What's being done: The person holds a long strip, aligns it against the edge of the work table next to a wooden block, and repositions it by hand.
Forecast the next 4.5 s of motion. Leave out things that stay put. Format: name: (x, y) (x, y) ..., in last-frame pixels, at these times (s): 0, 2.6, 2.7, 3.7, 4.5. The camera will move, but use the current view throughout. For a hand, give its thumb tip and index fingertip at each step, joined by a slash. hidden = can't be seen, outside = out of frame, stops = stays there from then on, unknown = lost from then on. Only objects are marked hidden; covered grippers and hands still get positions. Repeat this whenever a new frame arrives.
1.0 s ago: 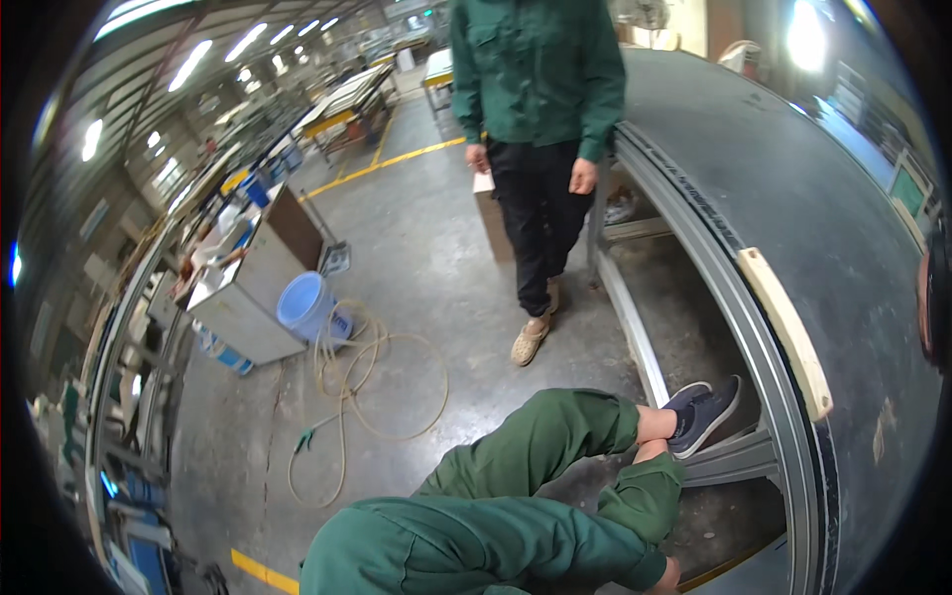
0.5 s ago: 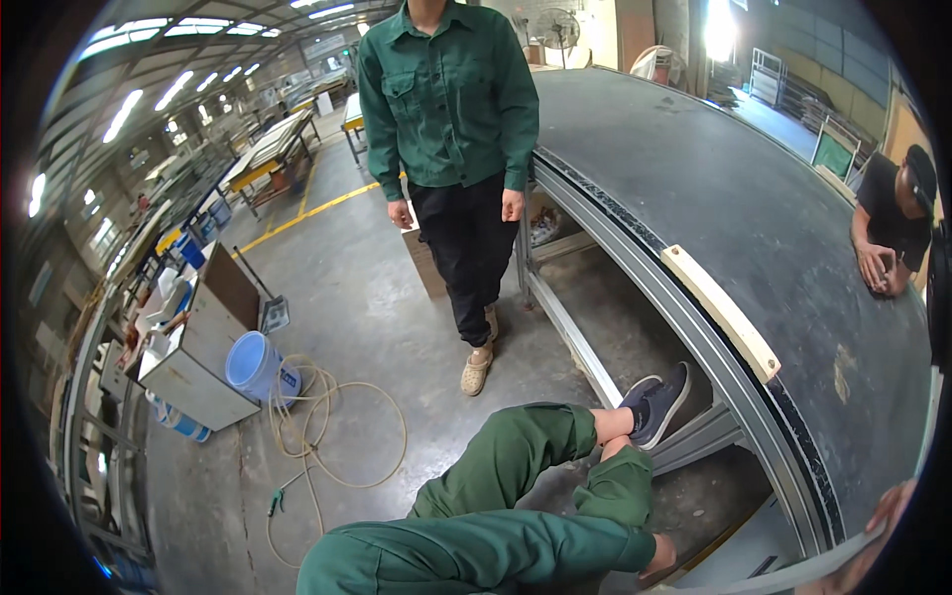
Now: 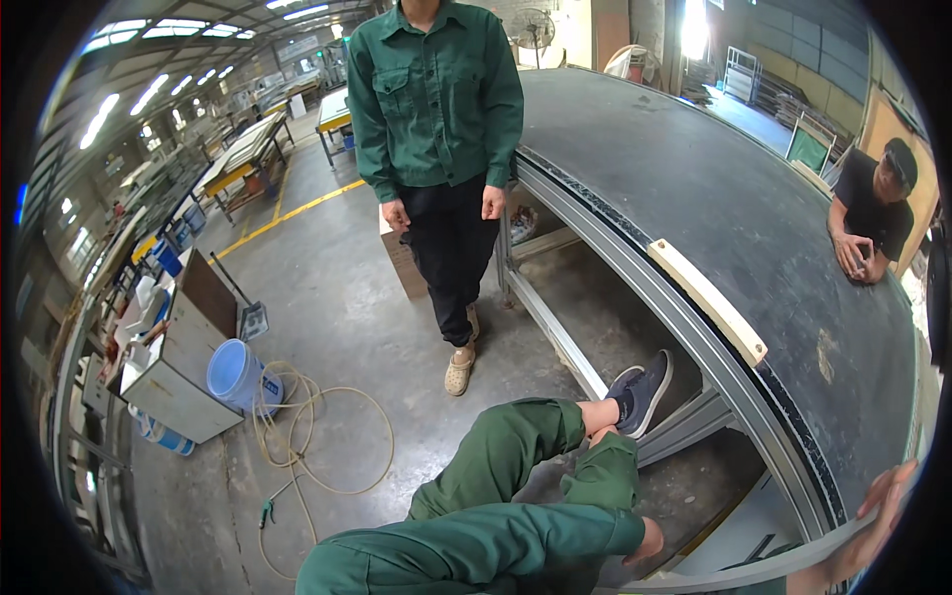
long grey metal strip with a hooked end: (781, 565) hidden (795, 543) (831, 503) (836, 499)
left hand: (618, 564)/(636, 554) (672, 549)/(687, 534) (685, 532)/(694, 518) (678, 497)/(674, 493) (675, 495)/(671, 491)

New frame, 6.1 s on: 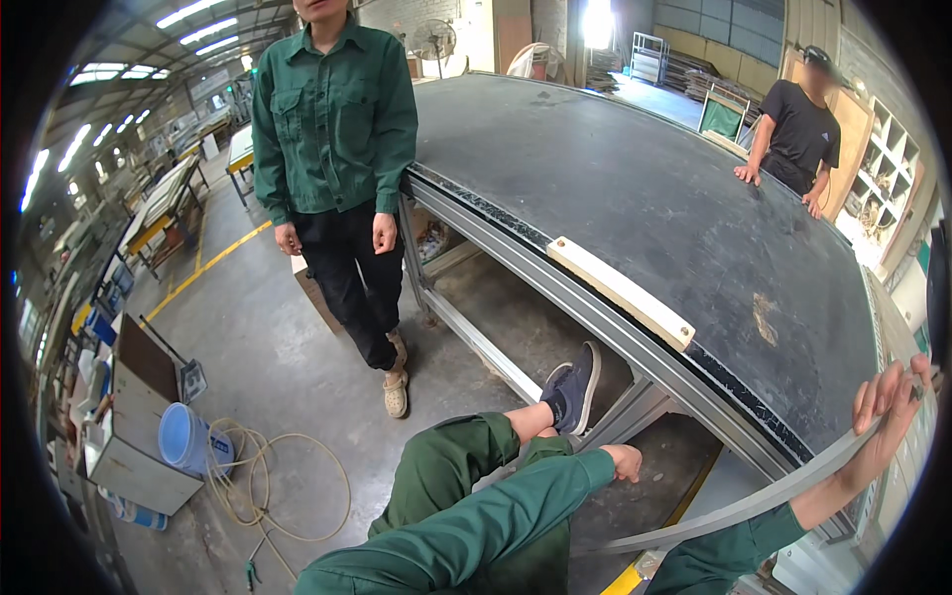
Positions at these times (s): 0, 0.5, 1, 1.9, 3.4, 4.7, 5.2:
long grey metal strip with a hooked end: (781, 491) (781, 491) (782, 491) (784, 491) (781, 494) (770, 437) (771, 432)

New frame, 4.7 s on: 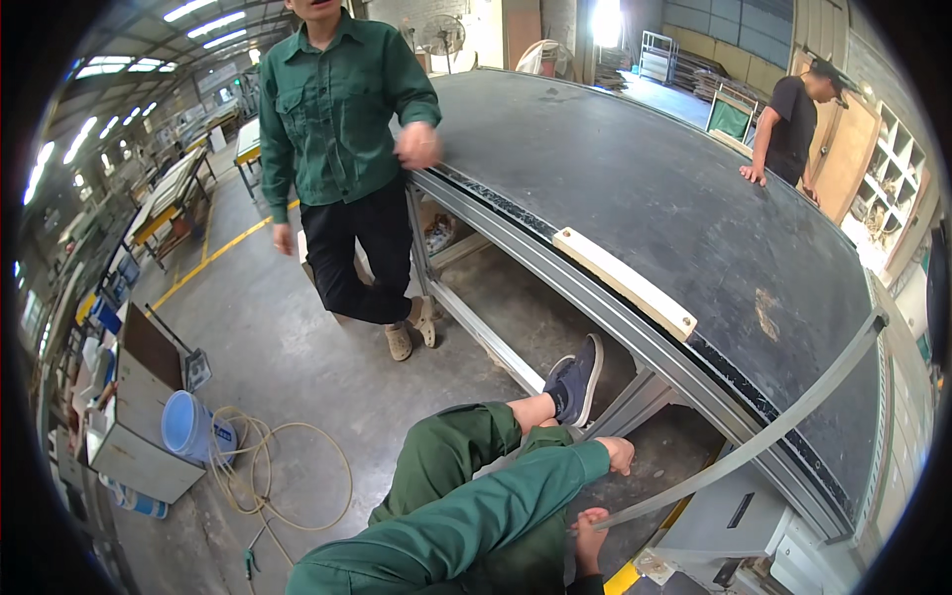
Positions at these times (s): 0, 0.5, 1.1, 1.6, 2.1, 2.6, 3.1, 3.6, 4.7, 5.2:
long grey metal strip with a hooked end: (771, 434) (772, 429) (710, 383) (690, 371) (665, 356) (681, 359) (672, 354) (670, 353) (688, 365) (700, 367)
left hand: (626, 475)/(619, 470) (621, 476)/(611, 472) (618, 476)/(613, 468) (611, 473)/(610, 467) (603, 465)/(601, 461) (657, 396)/(659, 389) (685, 334)/(690, 321) (683, 324)/(688, 316) (695, 332)/(697, 320) (695, 331)/(695, 312)
right hand: (582, 515)/(589, 513) (579, 517)/(586, 517) (569, 508)/(574, 508) (567, 501)/(574, 499) (557, 498)/(564, 493) (565, 498)/(572, 494) (563, 501)/(570, 496) (562, 501)/(569, 496) (570, 504)/(574, 495) (572, 502)/(580, 495)

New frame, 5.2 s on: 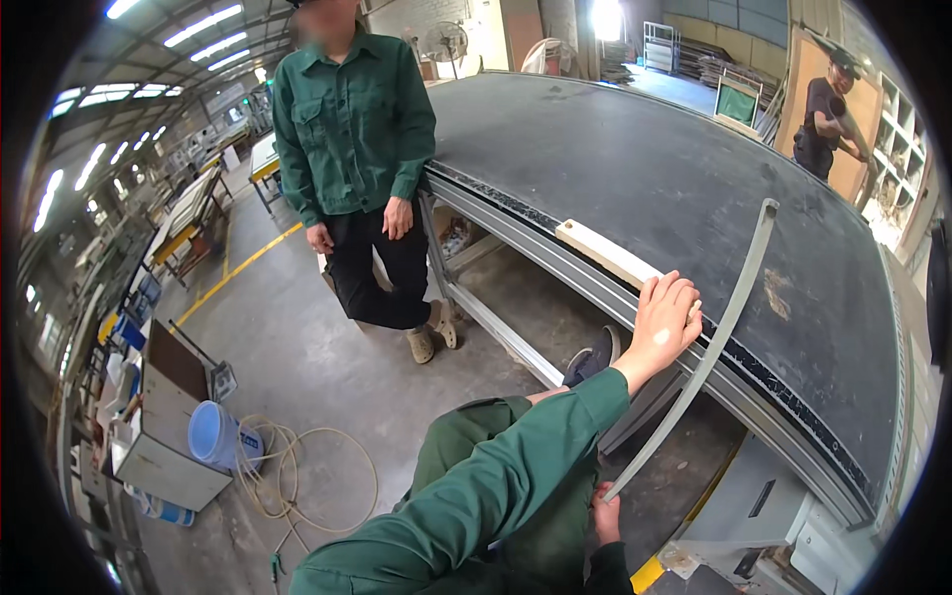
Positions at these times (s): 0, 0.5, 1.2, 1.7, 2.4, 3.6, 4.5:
long grey metal strip with a hooked end: (714, 353) (715, 353) (714, 354) (712, 352) (690, 342) (690, 342) (700, 346)
left hand: (698, 312)/(696, 293) (695, 315)/(695, 294) (694, 308)/(691, 297) (694, 308)/(690, 298) (692, 305)/(689, 297) (682, 317)/(688, 297) (673, 327)/(682, 295)

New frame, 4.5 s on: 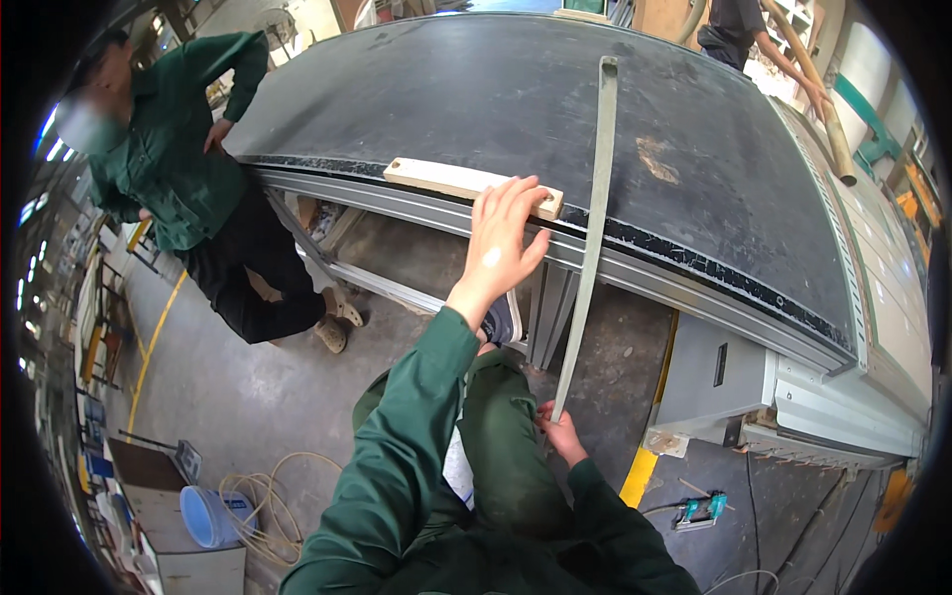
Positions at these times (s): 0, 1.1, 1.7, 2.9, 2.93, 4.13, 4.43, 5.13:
long grey metal strip with a hooked end: (595, 235) (591, 236) (565, 232) (577, 234) (579, 233) (530, 222) stops
left hand: (541, 228)/(538, 192) (564, 293)/(563, 243) (539, 386)/(542, 376) (548, 395)/(544, 382) (547, 395)/(544, 382) (539, 390)/(539, 383) stops
right hand: (536, 420)/(540, 411) (534, 419)/(540, 411) (524, 416)/(529, 409) (536, 394)/(539, 394) (537, 394)/(540, 393) (525, 394)/(530, 380) stops

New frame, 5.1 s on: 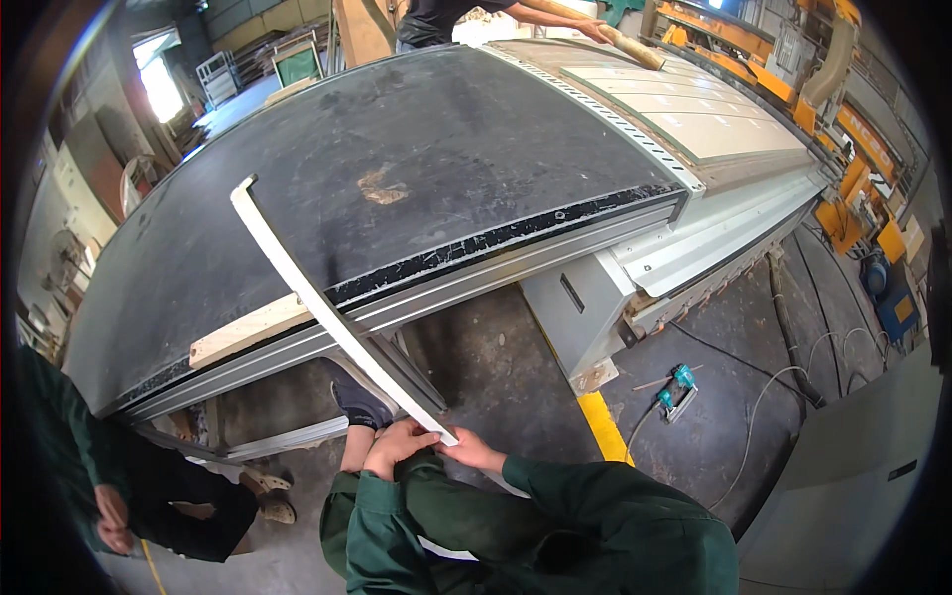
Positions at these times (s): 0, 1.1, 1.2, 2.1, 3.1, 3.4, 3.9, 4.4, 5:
long grey metal strip with a hooked end: (326, 314) (326, 314) (325, 314) (325, 314) (326, 310) (346, 298) (341, 309) (335, 310) (381, 283)
right hand: (437, 448)/(431, 433) (436, 447)/(431, 432) (436, 447)/(431, 431) (436, 447)/(432, 432) (439, 443)/(436, 430) (446, 442)/(444, 429) (442, 447)/(438, 435) (449, 448)/(446, 440) (455, 441)/(457, 438)

